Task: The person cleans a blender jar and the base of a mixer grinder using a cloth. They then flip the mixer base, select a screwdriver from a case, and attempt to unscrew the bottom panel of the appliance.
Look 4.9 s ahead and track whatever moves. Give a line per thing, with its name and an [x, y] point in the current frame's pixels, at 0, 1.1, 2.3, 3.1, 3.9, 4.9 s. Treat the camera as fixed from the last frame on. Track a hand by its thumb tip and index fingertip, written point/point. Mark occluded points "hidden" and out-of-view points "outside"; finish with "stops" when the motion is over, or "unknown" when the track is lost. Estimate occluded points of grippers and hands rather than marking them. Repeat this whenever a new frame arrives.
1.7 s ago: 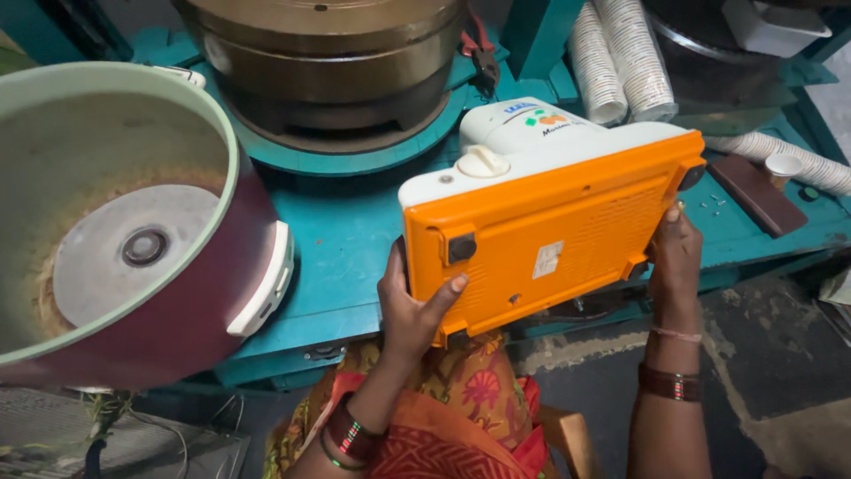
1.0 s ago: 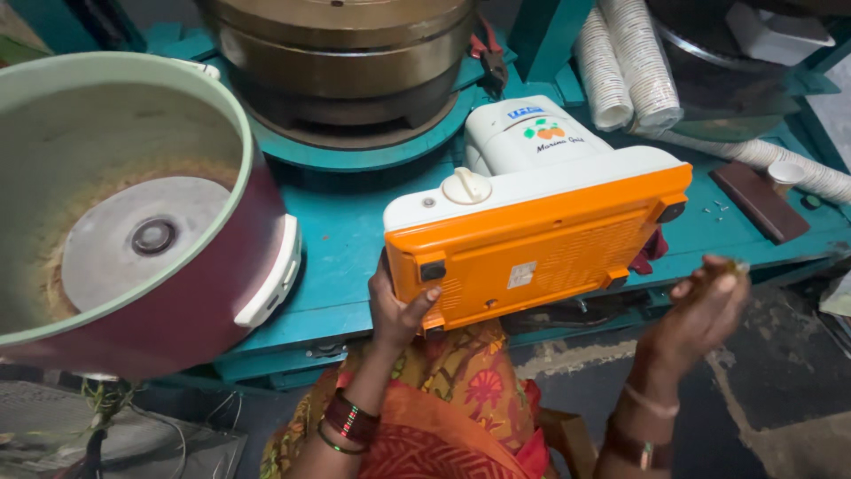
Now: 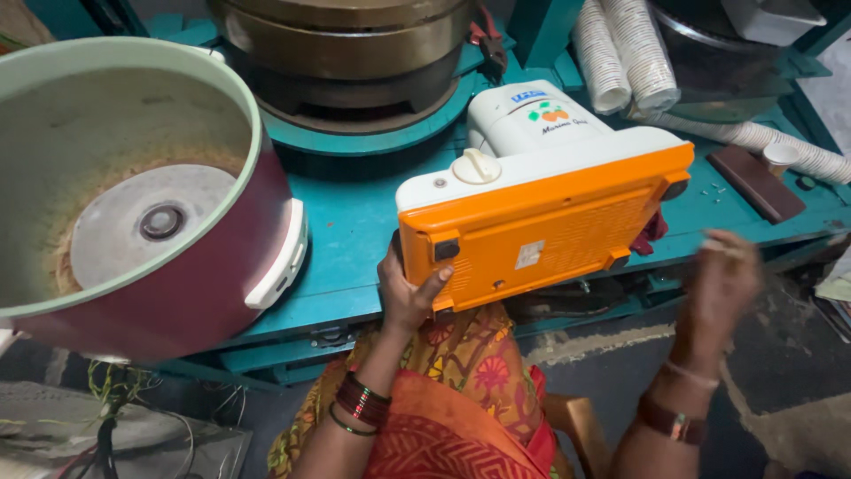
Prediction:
orange and white mixer grinder base: [539, 206] [559, 191] [554, 197] [561, 201] [536, 149] [561, 128]
left hand: [451, 264]/[429, 232] [466, 230]/[457, 206] [456, 240]/[441, 197] [477, 233]/[449, 168] [532, 96]/[534, 53] [543, 90]/outside
right hand: [711, 239]/[709, 233] [714, 179]/[693, 209] [664, 220]/[640, 219] [644, 246]/[620, 250] [543, 281]/[533, 307] [768, 256]/[745, 244]

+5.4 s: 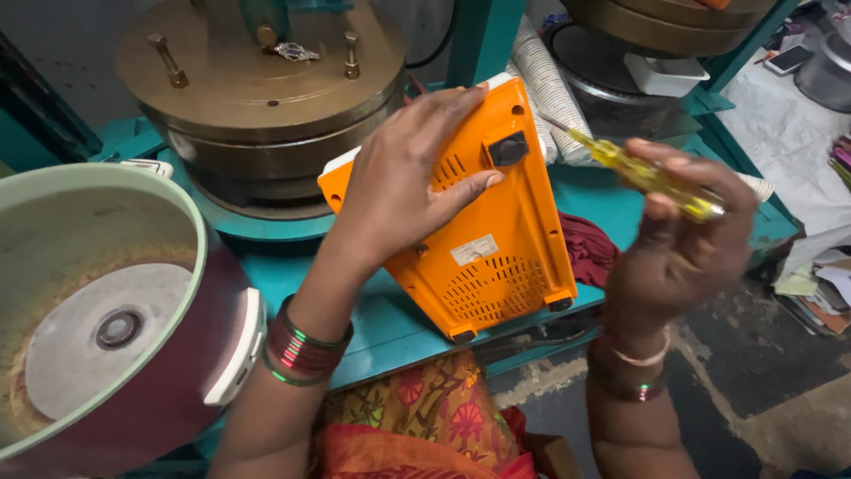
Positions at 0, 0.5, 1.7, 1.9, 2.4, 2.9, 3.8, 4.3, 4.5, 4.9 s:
yellow screwdriver: [632, 166] [584, 159] [564, 162] [567, 160] [580, 160] [568, 145] [561, 141] [568, 160] [565, 149] [571, 152]
right hand: [656, 197]/[676, 164] [589, 181]/[614, 156] [561, 177]/[579, 160] [564, 184]/[577, 172] [681, 191]/[597, 184] [664, 153]/[595, 171] [622, 192]/[588, 178] [657, 182]/[588, 209] [686, 158]/[597, 200] [586, 160]/[589, 175]

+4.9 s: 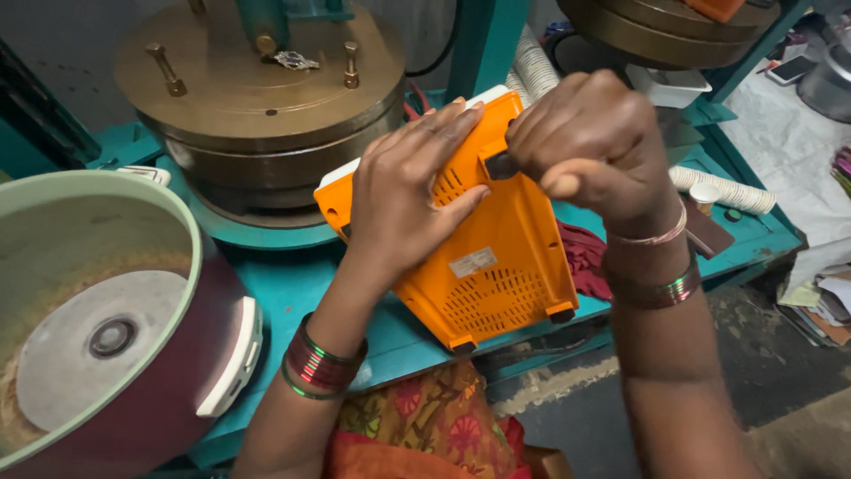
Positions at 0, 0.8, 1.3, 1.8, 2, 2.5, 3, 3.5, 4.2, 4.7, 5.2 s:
yellow screwdriver: [564, 167] [577, 173] [560, 183] [566, 179] [542, 189] [542, 189] [545, 184] [582, 162] [570, 178] stops
right hand: [575, 181]/[581, 191] [585, 199]/[619, 185] [560, 211]/[580, 202] [563, 205]/[589, 198] [533, 207]/[554, 213] [531, 210]/[551, 213] [538, 203]/[557, 201] [578, 176]/[595, 169] [571, 193]/[599, 182] [570, 192]/[592, 179] [568, 194]/[589, 173]

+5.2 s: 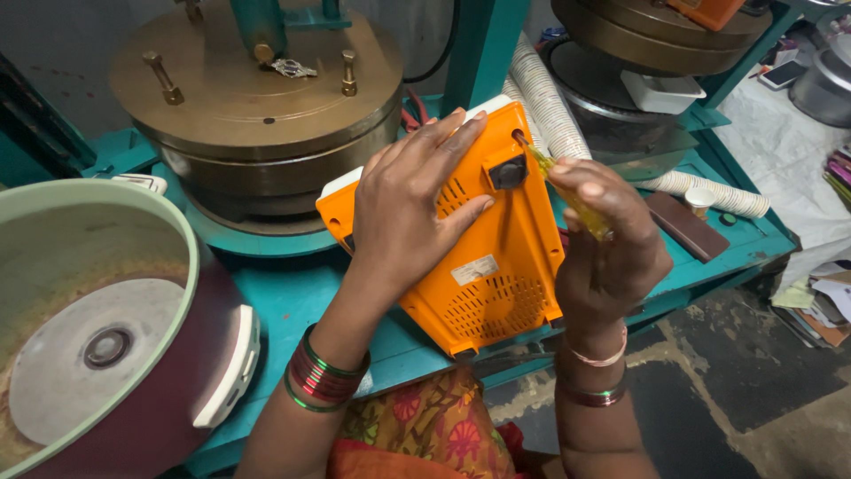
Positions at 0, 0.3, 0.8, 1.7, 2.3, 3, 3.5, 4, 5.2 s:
yellow screwdriver: [565, 188] [567, 189] [567, 191] [584, 172] [572, 182] hidden hidden [571, 180] [624, 232]
left hand: [489, 205]/[479, 116] [488, 205]/[478, 115] [489, 205]/[479, 117] [493, 199]/[483, 117] [545, 178]/[575, 147] [552, 172]/[565, 158] [543, 168]/[549, 158] [559, 184]/[552, 156] [537, 184]/[485, 112]
right hand: [569, 203]/[590, 184] [568, 216]/[586, 210] [645, 222]/[578, 220] [644, 201]/[607, 154] [604, 212]/[575, 128] [721, 219]/[633, 185] [763, 267]/[570, 227] [722, 233]/[655, 186] [657, 216]/[669, 208]

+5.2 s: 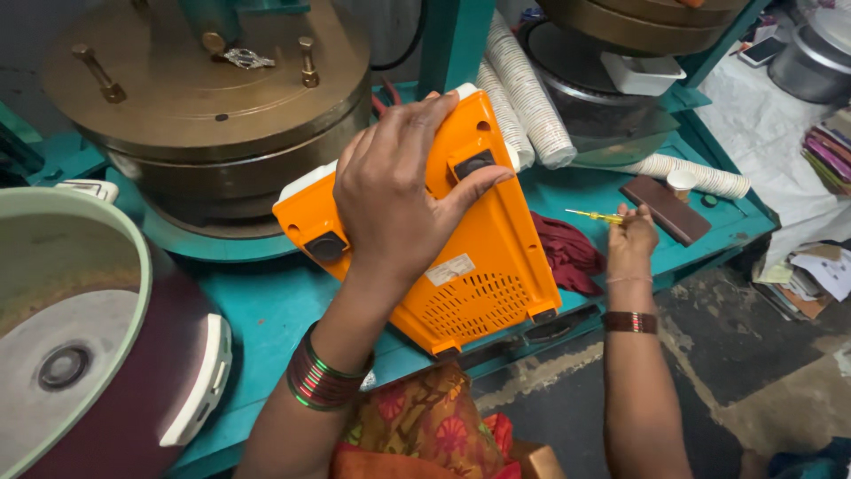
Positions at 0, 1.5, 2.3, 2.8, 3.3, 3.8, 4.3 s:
orange and white mixer grinder base: [431, 232] [431, 226] [414, 235] stops
orange screwdriver case: [691, 3] outside [447, 377] [288, 367] [312, 345] stops
left hand: [506, 174]/[449, 97] [510, 179]/[456, 93] [367, 383]/[359, 287] [207, 387]/[235, 333] [273, 355]/[262, 323] [295, 355]/[268, 324] [309, 361]/[271, 325]
right hand: [638, 200]/[649, 192] outside [503, 379]/[493, 332] [303, 412]/[309, 355] [341, 364]/[340, 340] [340, 368]/[339, 340] [325, 370]/[324, 338]

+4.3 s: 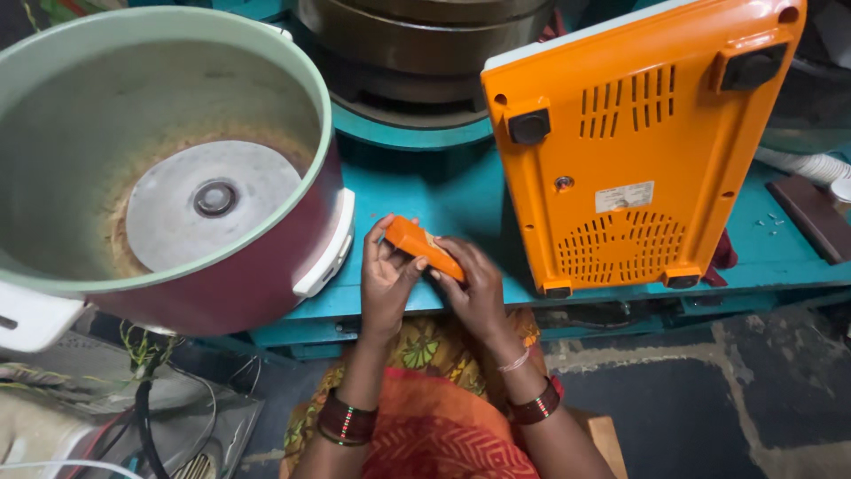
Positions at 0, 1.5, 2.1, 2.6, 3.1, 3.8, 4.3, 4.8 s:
left hand: [423, 259]/[392, 216] [360, 234]/[419, 219] [421, 260]/[411, 230] [423, 258]/[409, 233] [425, 264]/[412, 235] [400, 259]/[404, 232] [396, 257]/[399, 232] [392, 260]/[396, 227]
right hand: [434, 273]/[441, 242] [422, 284]/[432, 242] [428, 262]/[431, 238] [430, 258]/[430, 239] [451, 241]/[450, 236] [458, 220]/[456, 210] [441, 232]/[453, 210] [445, 222]/[453, 210]

